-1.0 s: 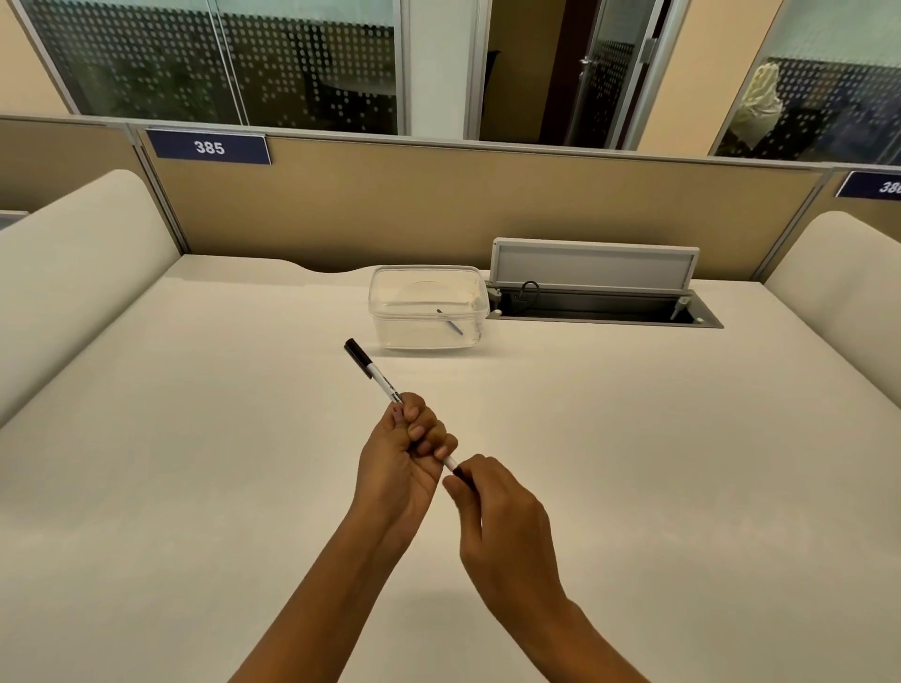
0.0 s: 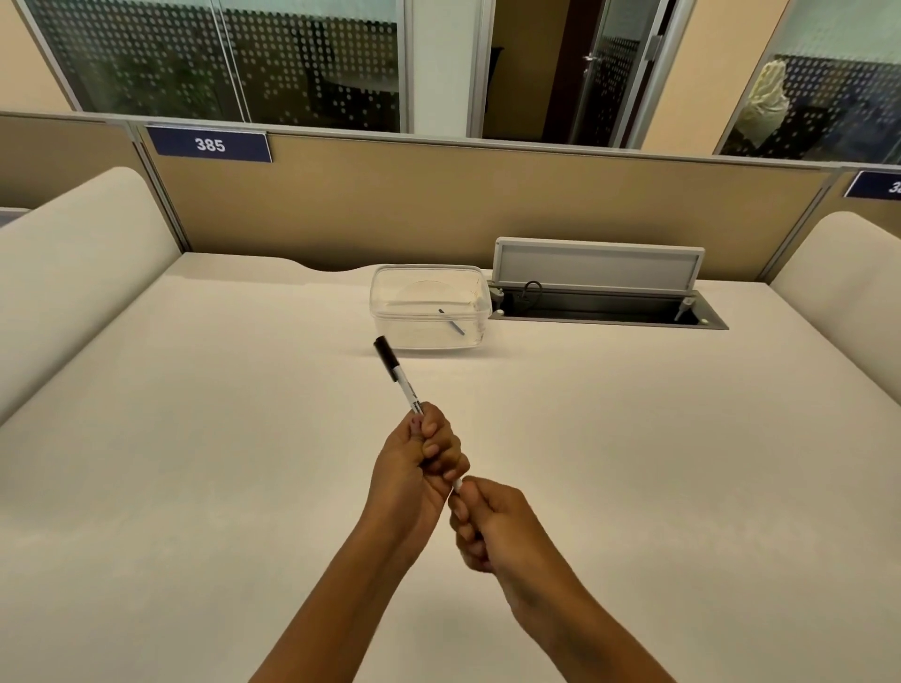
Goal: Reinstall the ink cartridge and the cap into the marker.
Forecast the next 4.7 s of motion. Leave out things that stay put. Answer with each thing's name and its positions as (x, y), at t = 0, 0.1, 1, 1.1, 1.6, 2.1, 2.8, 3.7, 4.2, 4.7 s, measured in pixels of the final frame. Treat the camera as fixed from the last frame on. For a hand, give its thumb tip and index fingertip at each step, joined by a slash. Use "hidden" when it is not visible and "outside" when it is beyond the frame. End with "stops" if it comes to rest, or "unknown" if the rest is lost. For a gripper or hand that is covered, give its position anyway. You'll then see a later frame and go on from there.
white marker with black cap: (424, 423) (427, 426) (432, 408) (429, 408) (432, 410) (425, 418) (436, 424) (433, 427) (489, 429) (501, 474)
left hand: (436, 439)/(427, 439) (438, 440)/(422, 442) (444, 434)/(429, 426) (441, 430)/(430, 429) (434, 417)/(443, 438) (434, 435)/(429, 436) (444, 443)/(437, 437) (439, 426)/(451, 440) (432, 464)/(413, 445) (424, 496)/(399, 472)
right hand: (464, 500)/(460, 522) (452, 525)/(459, 526) (453, 504)/(458, 510) (457, 482)/(447, 514) (459, 470)/(452, 504) (456, 473)/(443, 511) (470, 487)/(465, 510) (473, 479)/(460, 496) (503, 486)/(504, 486) (508, 523)/(511, 528)

